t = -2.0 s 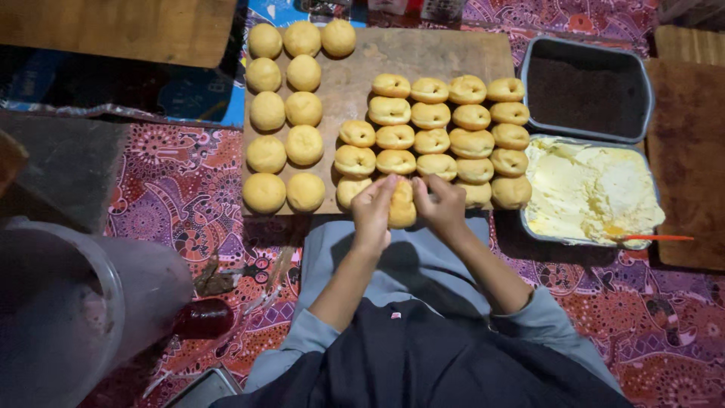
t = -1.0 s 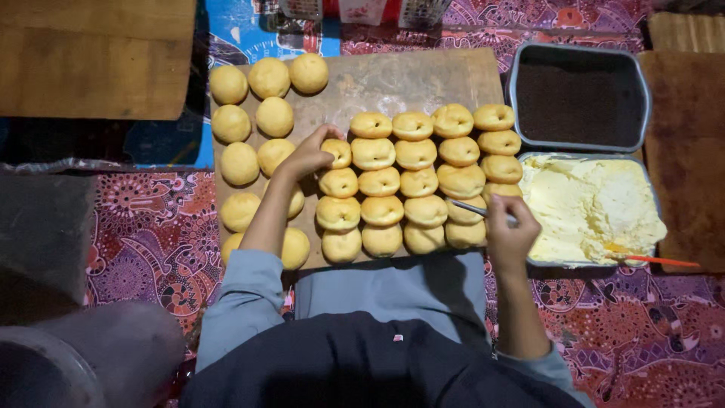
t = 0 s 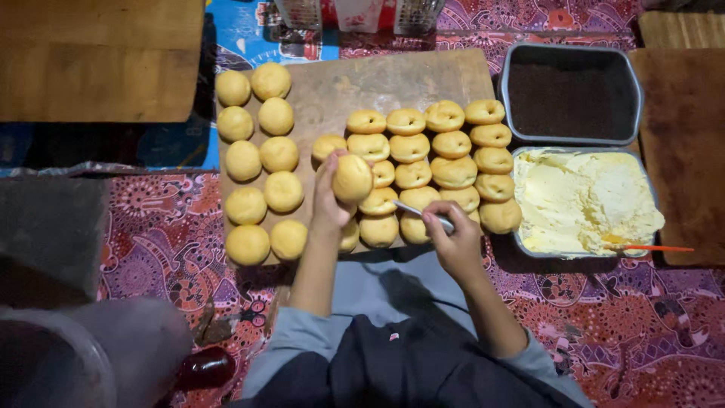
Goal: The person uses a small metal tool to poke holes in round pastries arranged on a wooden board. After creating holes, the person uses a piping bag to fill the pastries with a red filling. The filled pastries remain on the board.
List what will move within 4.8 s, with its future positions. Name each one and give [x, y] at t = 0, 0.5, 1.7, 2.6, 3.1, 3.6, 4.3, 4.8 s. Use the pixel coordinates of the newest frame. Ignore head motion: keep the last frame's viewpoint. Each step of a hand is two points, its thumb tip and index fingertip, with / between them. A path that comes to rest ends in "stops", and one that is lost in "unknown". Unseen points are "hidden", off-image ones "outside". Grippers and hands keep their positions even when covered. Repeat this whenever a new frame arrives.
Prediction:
small metal tool: [421, 214] [408, 255] hidden [511, 252] [493, 263] [474, 264] [391, 271] [389, 282]
wooden board: [362, 154] [362, 154] [362, 154] [353, 153] [376, 157] [389, 153] [374, 164] [374, 164]
round golden pastry: [351, 178] [378, 269] [377, 241] [336, 137] stops
round golden pastry: [289, 239] [289, 239] [289, 239] [289, 239] [289, 239] [289, 239] [327, 257] [352, 279]
left hand: [331, 158]/[344, 154] [387, 225]/[391, 221] [385, 252]/[388, 206] [225, 165]/[216, 167] [249, 161]/[247, 160] [278, 163]/[255, 157] [328, 242]/[325, 223] [360, 252]/[364, 241]
right hand: [427, 216]/[427, 214] [395, 239]/[404, 243] [400, 207]/[408, 218] [533, 241]/[522, 253] [514, 251]/[502, 262] [492, 255]/[483, 265] [400, 272]/[398, 272] [378, 266]/[383, 271]

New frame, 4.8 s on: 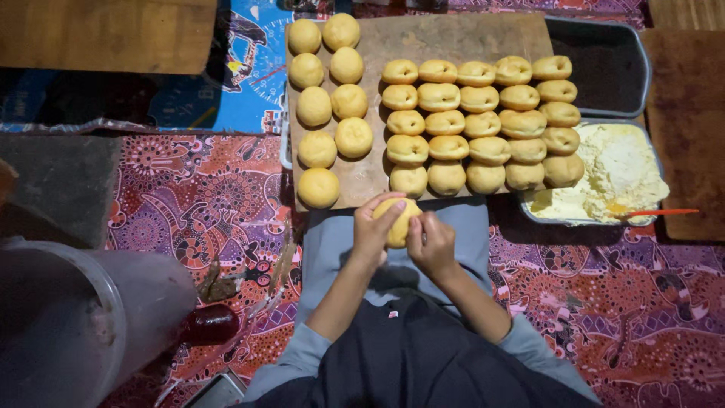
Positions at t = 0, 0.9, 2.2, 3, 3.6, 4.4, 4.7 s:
small metal tool: [423, 235] hidden [421, 208] [431, 225] [425, 216] [518, 218] [495, 238]
round golden pastry: [397, 221] [391, 212] hidden [368, 190] stops
round golden pastry: [353, 137] [353, 137] [383, 186] [391, 205] [394, 203] [372, 162] [367, 164]
round golden pastry: [349, 102] [349, 102] [349, 102] [349, 102] [349, 102] [349, 102] [358, 86]
left hand: [399, 202]/[401, 194] [395, 234]/[389, 191] [370, 176]/[369, 164] [371, 182]/[395, 180] [406, 213]/[383, 172] [372, 176]/[379, 146] [346, 109]/[323, 74]
right hand: [413, 219]/[416, 225] [415, 196]/[419, 201] [430, 208]/[433, 208] [434, 229]/[444, 224] [413, 220]/[417, 209] [531, 222]/[532, 217] [511, 225]/[504, 229]

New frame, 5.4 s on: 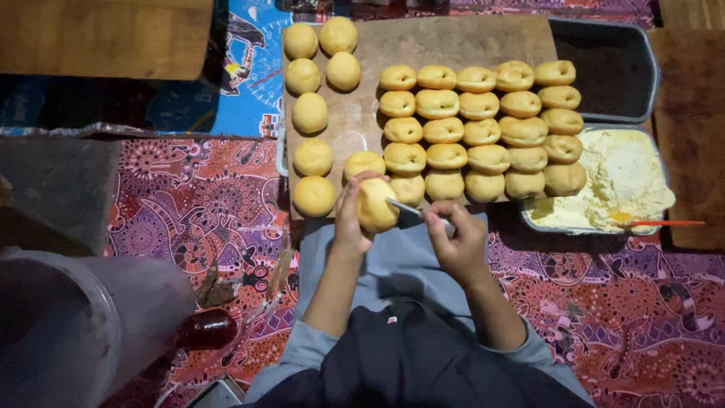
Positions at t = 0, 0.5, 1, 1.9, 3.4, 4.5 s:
small metal tool: [416, 212] [416, 236] [442, 224] [484, 204] hidden [481, 181]
round golden pastry: [376, 204] [392, 237] [393, 227] [363, 141] [356, 143] [356, 143]
round golden pastry: [343, 71] [343, 71] [343, 71] [343, 71] [384, 222] [353, 120]
left hand: [352, 179]/[371, 173] [389, 201]/[405, 208] [375, 199]/[395, 198] [357, 140]/[359, 119] [384, 199]/[392, 196] [346, 131]/[364, 104]
right hand: [429, 214]/[430, 211] [409, 222]/[417, 231] [411, 205]/[417, 215] [504, 188]/[498, 194] [404, 206]/[407, 215] [504, 166]/[497, 171]

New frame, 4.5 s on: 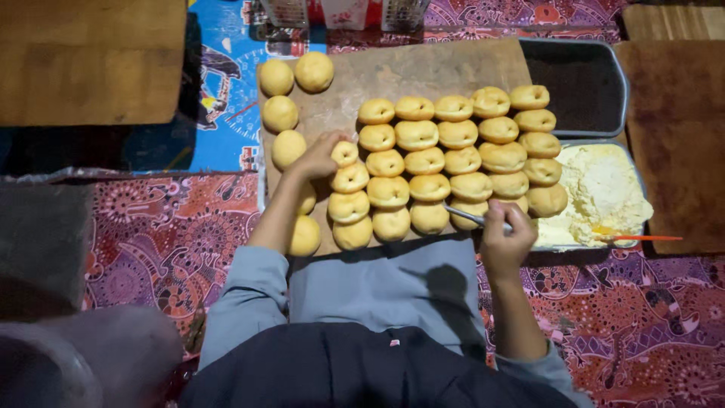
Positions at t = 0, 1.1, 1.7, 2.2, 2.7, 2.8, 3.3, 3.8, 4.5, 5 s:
small metal tool: [473, 218] [433, 225] [429, 261] [441, 238] [452, 216] [480, 225] [505, 246] [382, 282] [387, 283] hidden
wooden board: [397, 145] [397, 145] [397, 145] [397, 145] [397, 145] [397, 145] [397, 145] [399, 164] stops
round golden pastry: [314, 71] [373, 195] [387, 264] [384, 266] [352, 158] [349, 136] [341, 137] stops
round golden pastry: [302, 236] [302, 236] [302, 236] [302, 236] [302, 236] [302, 236] [302, 236] [331, 262] [352, 288] [360, 290]
left hand: [338, 164]/[354, 137] [349, 182]/[356, 170] [385, 237]/[393, 229] [382, 237]/[380, 223] [349, 173]/[364, 143] [340, 143]/[351, 119] [275, 198]/[263, 196] [317, 259]/[316, 243] [357, 273]/[354, 254] [355, 259]/[361, 251]
right hand: [495, 204]/[489, 207] [439, 227]/[441, 225] [432, 243]/[434, 254] [400, 232]/[406, 245] [471, 205]/[471, 215] [500, 212]/[497, 221] [528, 236]/[521, 248] [393, 280]/[390, 279] [382, 269]/[382, 275] [376, 260]/[381, 267]

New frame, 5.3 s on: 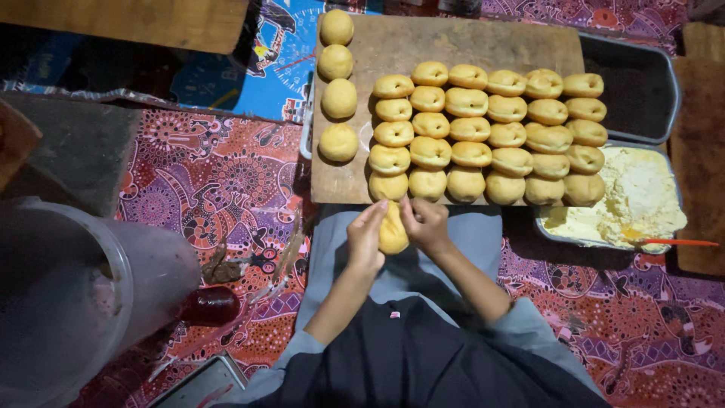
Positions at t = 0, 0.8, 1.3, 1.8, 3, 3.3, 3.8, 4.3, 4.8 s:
small metal tool: hidden [474, 207] [454, 209] [419, 209] [434, 211] [430, 205] [476, 208] [475, 222] [470, 222]
round golden pastry: [392, 228] [351, 181] stops
round golden pastry: [339, 143] [339, 143] [352, 136] [379, 188] [402, 211] [404, 208] [354, 157] stops
left hand: [384, 203]/[388, 198] [346, 208]/[361, 179] [361, 147]/[341, 126] [367, 176]/[371, 165] [397, 189]/[399, 182] [421, 230]/[398, 189] [351, 167]/[353, 132] [350, 195]/[331, 142] [352, 106]/[327, 81]
right hand: [402, 199]/[411, 215] [494, 193]/[493, 201] [467, 208]/[466, 208] [427, 209]/[430, 211] [418, 197]/[417, 204] [417, 187]/[420, 194] [486, 190]/[479, 198] [492, 207]/[485, 219] [486, 207]/[480, 219]

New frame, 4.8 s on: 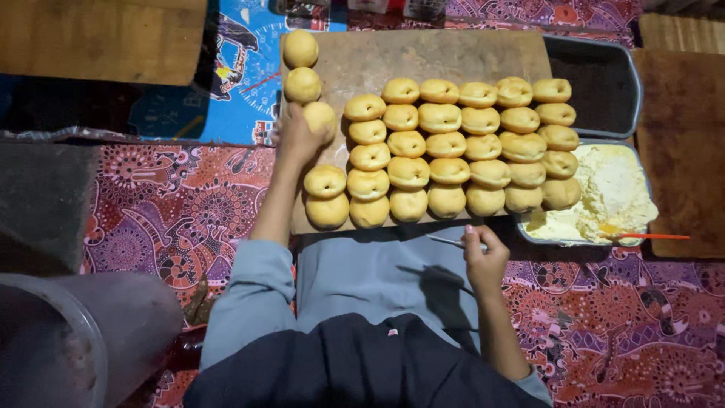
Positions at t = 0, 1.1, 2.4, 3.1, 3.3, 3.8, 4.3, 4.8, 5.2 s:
small metal tool: [455, 243] [414, 261] [464, 192] [462, 217] [427, 208] [434, 244] [434, 237] [415, 210] [477, 178]
round golden pastry: [318, 119] [385, 275] [335, 157] stops
round golden pastry: [302, 85] [302, 85] [302, 85] [358, 121] [370, 182] [403, 241] [401, 238] [388, 212] [336, 125]
left hand: [327, 130]/[300, 107] [387, 235]/[396, 234] [330, 170]/[347, 148] [352, 122]/[337, 98] [342, 160]/[361, 154] [394, 211]/[408, 208] [388, 210]/[400, 207] [408, 230]/[390, 191] [331, 145]/[345, 110]
right hand: [470, 228]/[465, 239] [411, 238]/[414, 246] [484, 177]/[480, 189] [473, 206]/[470, 210] [434, 208]/[437, 209] [424, 225]/[425, 233] [422, 216]/[426, 227] [401, 189]/[406, 200] [498, 161]/[492, 170]

